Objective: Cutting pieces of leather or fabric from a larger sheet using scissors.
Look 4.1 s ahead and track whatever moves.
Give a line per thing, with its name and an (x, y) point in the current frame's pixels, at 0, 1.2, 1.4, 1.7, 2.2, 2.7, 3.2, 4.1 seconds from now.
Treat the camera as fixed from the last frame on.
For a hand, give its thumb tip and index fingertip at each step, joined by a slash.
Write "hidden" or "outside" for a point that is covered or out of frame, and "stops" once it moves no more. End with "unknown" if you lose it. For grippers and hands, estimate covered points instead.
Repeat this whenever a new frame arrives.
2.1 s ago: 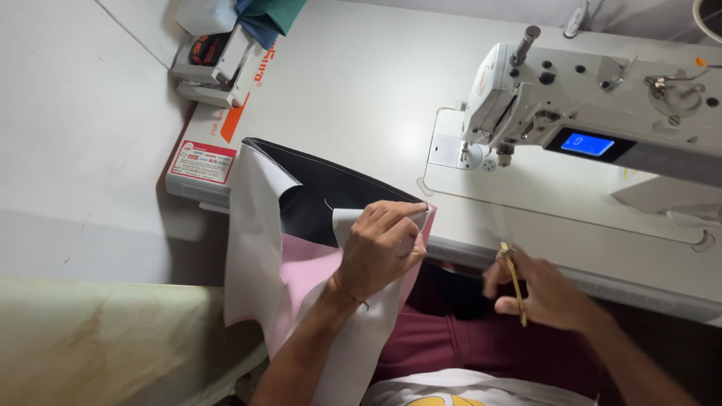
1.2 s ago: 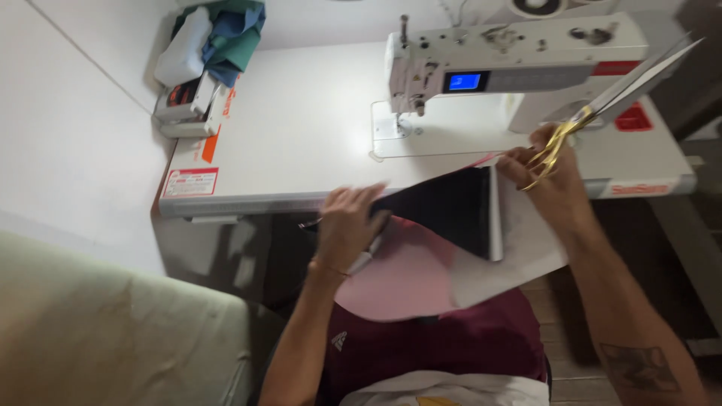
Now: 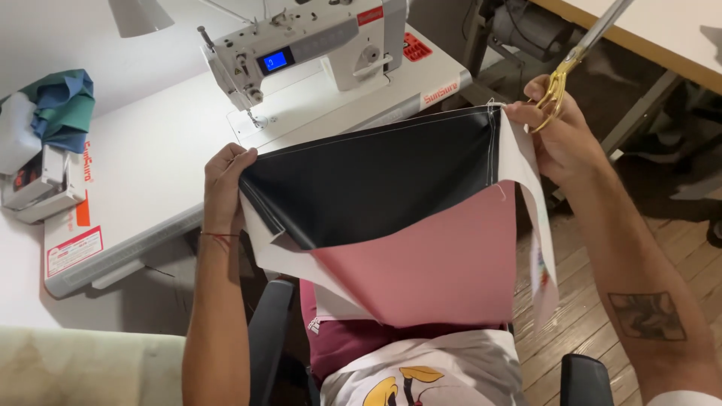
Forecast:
gold-handled scissors: (574, 56) (581, 94) (576, 93) (571, 98) (491, 167) (476, 232) (465, 244) (458, 250)
sewn black, pink and white fabric piece: (395, 220) (377, 232) (379, 233) (386, 237) (393, 240) (404, 259) (388, 251) (361, 256)
left hand: (252, 151)/(252, 163) (246, 177)/(246, 190) (252, 176)/(250, 190) (261, 187)/(259, 179) (374, 254)/(404, 209) (400, 231)/(402, 224) (388, 214)/(395, 219) (354, 197)/(363, 198)
right hand: (513, 111)/(534, 96) (505, 141)/(543, 128) (501, 142)/(540, 129) (497, 156)/(528, 135) (430, 191)/(462, 177) (429, 236)/(447, 232) (419, 245)/(451, 241) (393, 259)/(422, 249)

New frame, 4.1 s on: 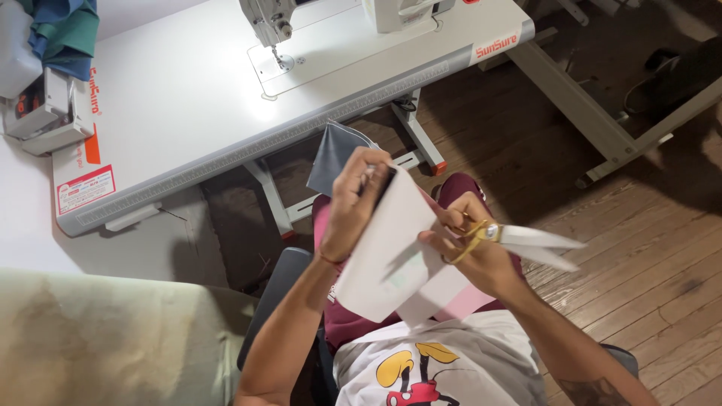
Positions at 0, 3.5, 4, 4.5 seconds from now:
gold-handled scissors: (494, 232) hidden (696, 201) outside
sewn black, pink and white fabric piece: (389, 231) (504, 222) (513, 221) (522, 227)
left hand: (386, 168)/(396, 169) (335, 182)/(336, 160) (349, 209)/(350, 181) (349, 186)/(344, 180)

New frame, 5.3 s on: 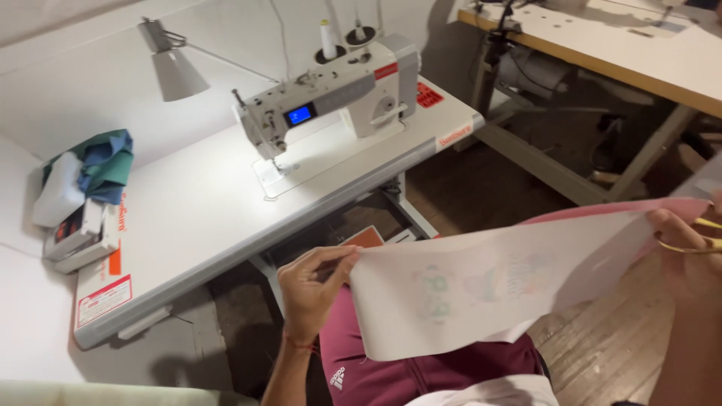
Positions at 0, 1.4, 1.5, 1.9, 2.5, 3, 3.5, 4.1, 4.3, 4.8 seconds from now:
gold-handled scissors: (704, 237) outside outside outside (721, 302) (714, 316) (706, 293) outside outside outside
sewn black, pink and white fabric piece: (502, 280) (498, 305) (499, 305) (493, 305) (488, 309) (462, 300) (468, 304) (488, 303) (508, 277) (520, 265)
left hand: (355, 261)/(353, 251) (406, 290)/(404, 282) (407, 295)/(405, 288) (394, 295)/(391, 280) (395, 324)/(405, 305) (376, 299)/(374, 288) (383, 293)/(386, 283) (423, 283)/(402, 284) (384, 279)/(375, 269) (381, 259)/(375, 246)
right hand: (663, 218)/(687, 210) (640, 254)/(706, 235) (638, 250)/(704, 233) (634, 258)/(697, 251) (586, 257)/(647, 259) (582, 273)/(626, 267) (579, 257)/(623, 250) (612, 240)/(667, 241) (692, 240)/(712, 221) (678, 206)/(672, 202)

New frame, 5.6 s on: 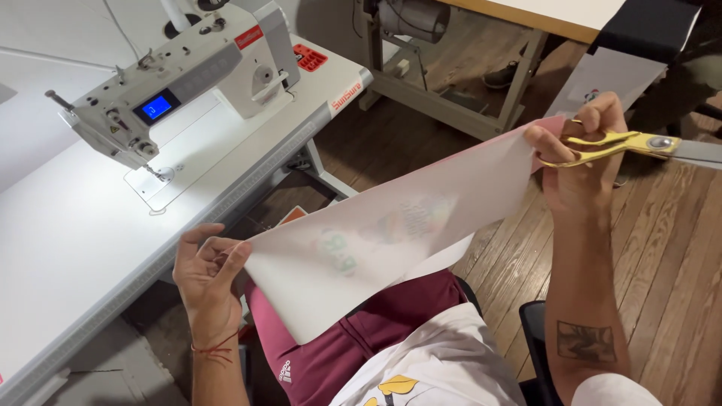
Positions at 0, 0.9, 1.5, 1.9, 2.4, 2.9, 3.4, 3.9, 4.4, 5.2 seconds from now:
gold-handled scissors: (659, 144) (549, 151) (448, 201) (430, 201) (447, 185) (431, 154) (423, 122) (508, 133) (464, 294) (434, 291)
sewn black, pink and white fabric piece: (389, 231) (342, 276) (380, 286) (382, 298) (394, 282) (381, 247) (377, 237) (357, 234) (268, 270) (306, 276)
left hand: (245, 250)/(218, 227) (235, 227)/(228, 221) (352, 242)/(346, 213) (347, 249)/(352, 216) (393, 203)/(362, 153) (366, 202)/(358, 158) (327, 183)/(331, 172) (344, 214)/(337, 210) (364, 225)/(347, 206) (362, 249)/(352, 228)
right hand: (540, 138)/(591, 128) (517, 220)/(489, 168) (392, 276)/(421, 218) (392, 277)/(411, 232) (375, 207)/(418, 195) (373, 205)/(405, 174) (399, 193)/(412, 156) (451, 186)/(457, 163) (495, 335)/(469, 334) (465, 338)/(442, 332)

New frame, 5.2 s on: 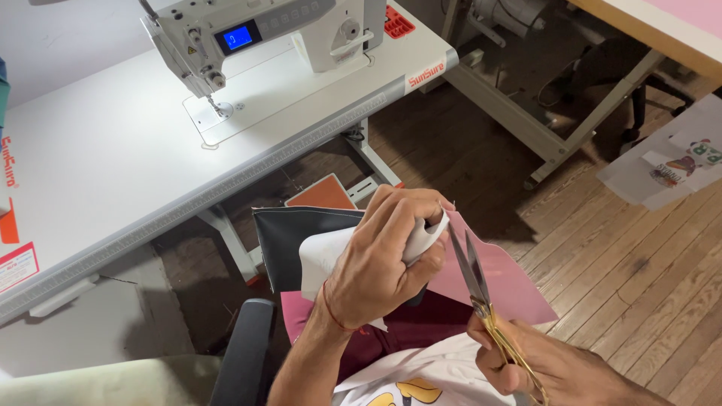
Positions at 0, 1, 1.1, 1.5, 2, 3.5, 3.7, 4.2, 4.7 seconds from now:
gold-handled scissors: (482, 304) (572, 289) (587, 289) (560, 237) (536, 317) (490, 310) (572, 299) (560, 266) (500, 347)
sewn black, pink and white fabric piece: (378, 259) (378, 263) (379, 266) (399, 267) (368, 258) (370, 265) (374, 265) (385, 265) (372, 267)
left hand: (444, 248)/(441, 223) (444, 256)/(441, 239) (456, 256)/(446, 246) (437, 262)/(426, 260) (436, 256)/(429, 250) (446, 273)/(439, 269) (446, 277)/(440, 281) (450, 293)/(427, 294) (445, 273)/(439, 267)
right hand: (513, 364)/(476, 346) (501, 332)/(518, 302) (490, 283)/(542, 257) (473, 265)/(506, 238) (519, 312)/(509, 336) (476, 362)/(478, 363) (483, 316)/(529, 283) (473, 288)/(506, 264) (526, 402)/(498, 397)

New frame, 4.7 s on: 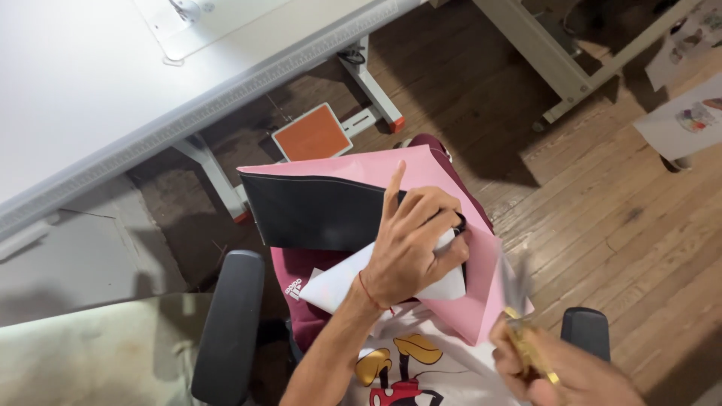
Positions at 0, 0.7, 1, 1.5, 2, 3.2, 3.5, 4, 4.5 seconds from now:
gold-handled scissors: (516, 318) (491, 294) (481, 289) (559, 279) (548, 197) (456, 306) (452, 304) (449, 300) (484, 280)
sewn black, pink and white fabric piece: (381, 226) (376, 228) (376, 229) (385, 232) (391, 237) (402, 245) (402, 240) (405, 241) (408, 239)
left hand: (466, 238)/(460, 230) (464, 237)/(461, 227) (462, 239)/(462, 230) (475, 259)/(463, 259) (465, 262)/(430, 253) (439, 241)/(438, 240) (437, 242)/(439, 242) stops
right hand: (545, 382)/(505, 365) (502, 347)/(486, 341) (470, 334)/(467, 320) (479, 275)/(506, 247) (478, 251)/(501, 225) (459, 344)/(451, 352) (458, 346)/(441, 341) (452, 336)/(434, 323) (467, 326)/(466, 316)

